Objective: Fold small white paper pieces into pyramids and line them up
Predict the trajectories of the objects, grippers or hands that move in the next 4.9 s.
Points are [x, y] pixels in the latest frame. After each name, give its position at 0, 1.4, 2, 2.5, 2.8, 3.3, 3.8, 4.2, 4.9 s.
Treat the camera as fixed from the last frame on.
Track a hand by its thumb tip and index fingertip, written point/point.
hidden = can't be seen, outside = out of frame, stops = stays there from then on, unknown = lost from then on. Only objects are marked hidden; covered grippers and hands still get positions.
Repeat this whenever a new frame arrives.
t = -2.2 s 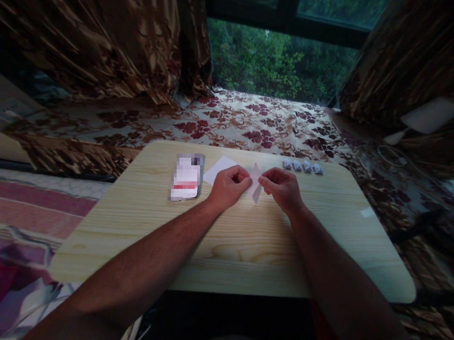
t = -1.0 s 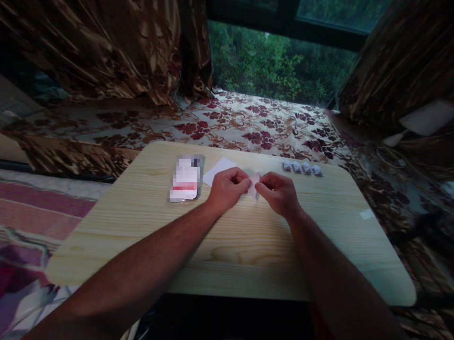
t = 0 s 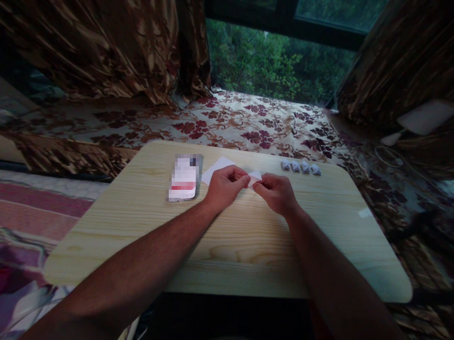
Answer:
right hand: [254, 185]/[259, 193] [256, 183]/[254, 177] [256, 183]/[253, 180] [257, 182]/[253, 183] [257, 184]/[253, 183] [258, 183]/[253, 183] [256, 182]/[253, 184] [257, 179]/[256, 178] [257, 179]/[255, 180]

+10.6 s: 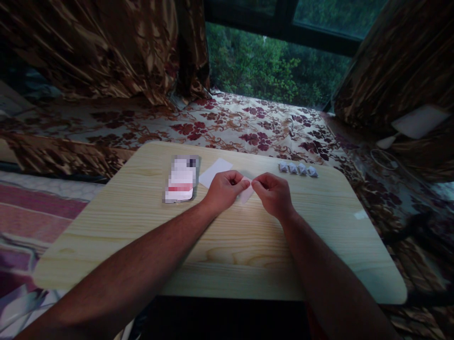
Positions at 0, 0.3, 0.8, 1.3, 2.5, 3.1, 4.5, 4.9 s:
left hand: [250, 182]/[244, 187] [251, 184]/[246, 190] [252, 184]/[246, 188] [251, 183]/[244, 187] [254, 183]/[248, 188] [253, 182]/[247, 188] [254, 186]/[249, 191] [254, 188]/[247, 196]

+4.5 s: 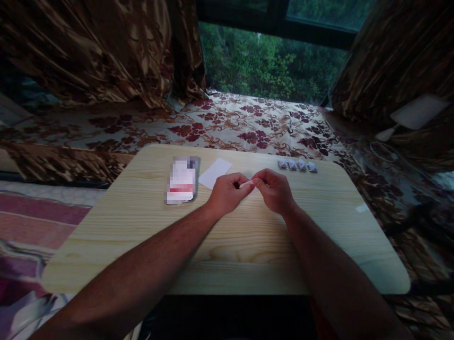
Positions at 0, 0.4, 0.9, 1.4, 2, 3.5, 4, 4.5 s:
partly folded white paper: [248, 183] [247, 186] [248, 186] [247, 186] [244, 179] [248, 173] stops
left hand: [254, 185]/[250, 190] [254, 187]/[248, 195] [250, 180]/[244, 187] [248, 178]/[247, 180] [245, 181]/[242, 168] [240, 178]/[239, 174] [243, 182]/[243, 176] [246, 182]/[246, 174]
right hand: [255, 181]/[254, 184] [255, 182]/[255, 186] [254, 179]/[254, 176] [254, 180]/[253, 177] [252, 180]/[253, 171] [264, 171]/[269, 172] [251, 182]/[262, 169] [254, 180]/[257, 175]

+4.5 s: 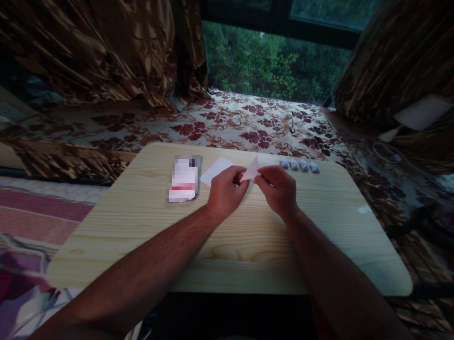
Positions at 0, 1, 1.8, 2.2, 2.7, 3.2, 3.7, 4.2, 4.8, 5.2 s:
left hand: [247, 181]/[248, 173] [255, 176]/[252, 176] [249, 177]/[246, 179] [246, 177]/[247, 178] [246, 178]/[245, 180] [245, 179]/[244, 181] [247, 178]/[245, 182] [252, 176]/[249, 178] stops
right hand: [256, 178]/[259, 174] [261, 177]/[256, 173] [258, 179]/[254, 179] [260, 178]/[254, 179] [259, 179]/[254, 180] [258, 179]/[254, 182] [259, 180]/[254, 181] [257, 180]/[253, 183] [252, 185]/[247, 183] [256, 181]/[256, 173]

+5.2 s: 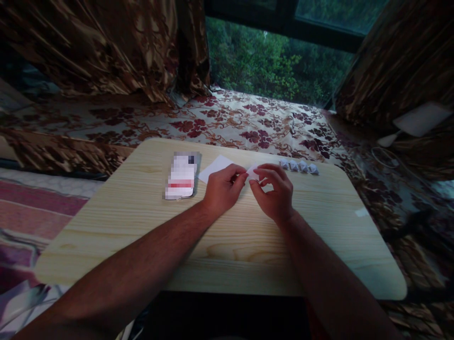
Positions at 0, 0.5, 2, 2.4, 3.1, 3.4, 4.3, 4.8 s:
right hand: [256, 180]/[255, 172] [255, 178]/[253, 177] [254, 183]/[249, 181] [253, 186]/[248, 180] [256, 178]/[255, 178] stops

